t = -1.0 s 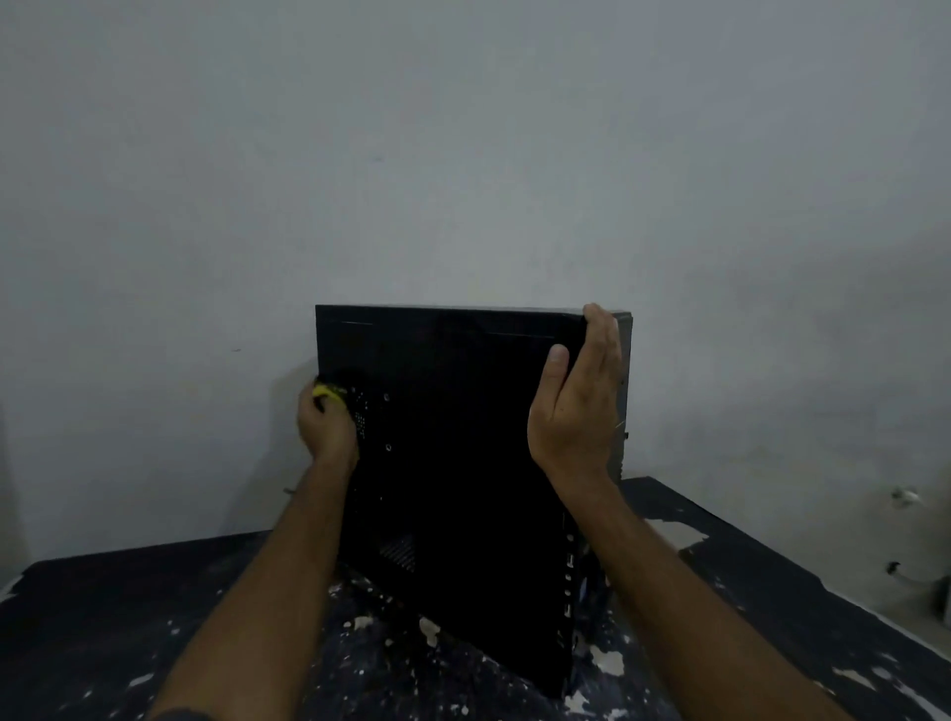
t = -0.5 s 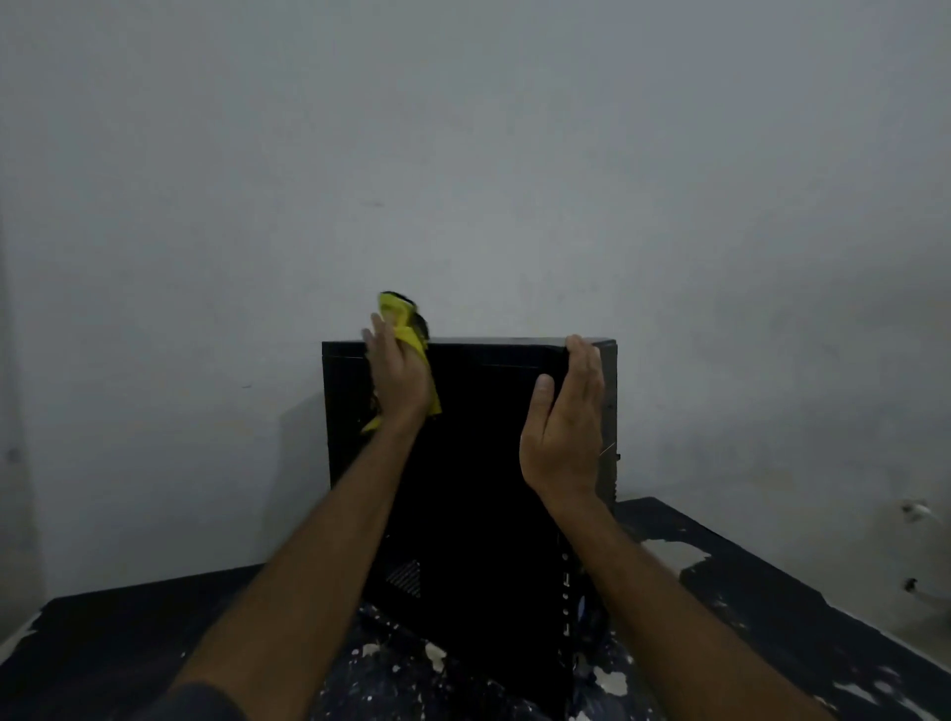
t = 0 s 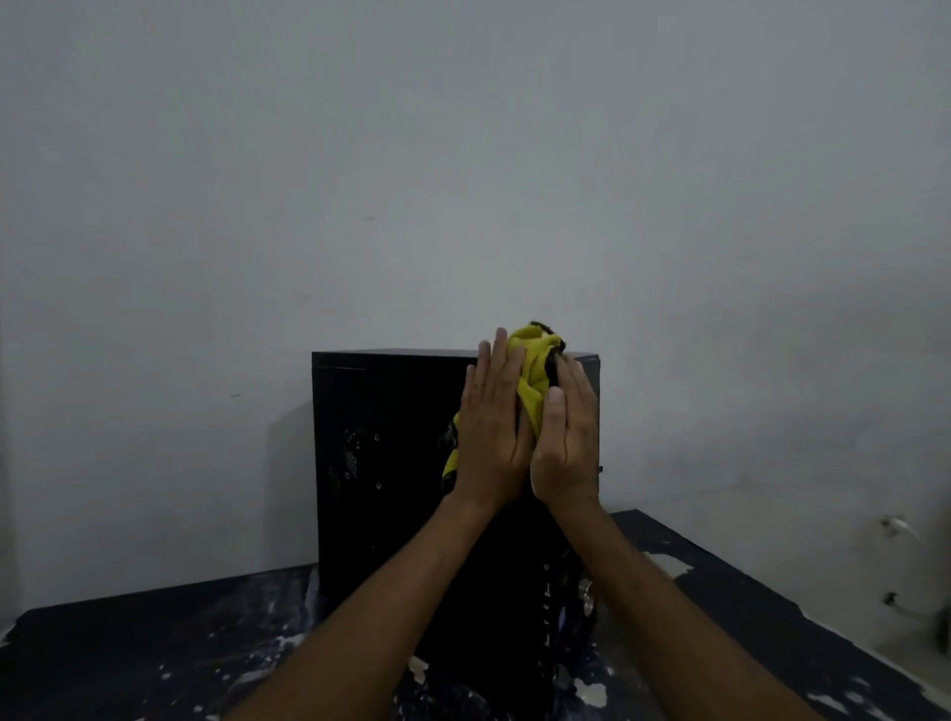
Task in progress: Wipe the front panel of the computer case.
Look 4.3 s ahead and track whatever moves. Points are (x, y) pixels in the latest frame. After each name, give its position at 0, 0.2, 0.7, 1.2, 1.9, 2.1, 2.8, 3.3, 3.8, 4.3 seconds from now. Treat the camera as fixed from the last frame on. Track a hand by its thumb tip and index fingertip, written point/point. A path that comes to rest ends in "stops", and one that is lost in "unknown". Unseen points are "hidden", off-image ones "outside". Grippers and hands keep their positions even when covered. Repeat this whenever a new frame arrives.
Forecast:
black computer tower case: (453, 520) (452, 523) (453, 515) (357, 575) (313, 603) stops
yellow cleaning cloth: (523, 389) (527, 471) (536, 491) (302, 551) (267, 636) (292, 615) (331, 623) (317, 687) outside outside
left hand: (532, 399)/(514, 346) (538, 484)/(519, 416) (563, 501)/(505, 416) (298, 527)/(257, 446) (297, 556)/(246, 533) (263, 547)/(252, 513) (250, 577)/(243, 611) (276, 580)/(273, 590) (302, 664)/(299, 664) outside
right hand: (557, 392)/(556, 355) (574, 383)/(561, 357) (597, 439)/(573, 457) (467, 469)/(455, 482) (271, 583)/(292, 539) (296, 544)/(292, 546) (365, 533)/(373, 558) (323, 588)/(355, 594) (323, 630)/(316, 629) outside

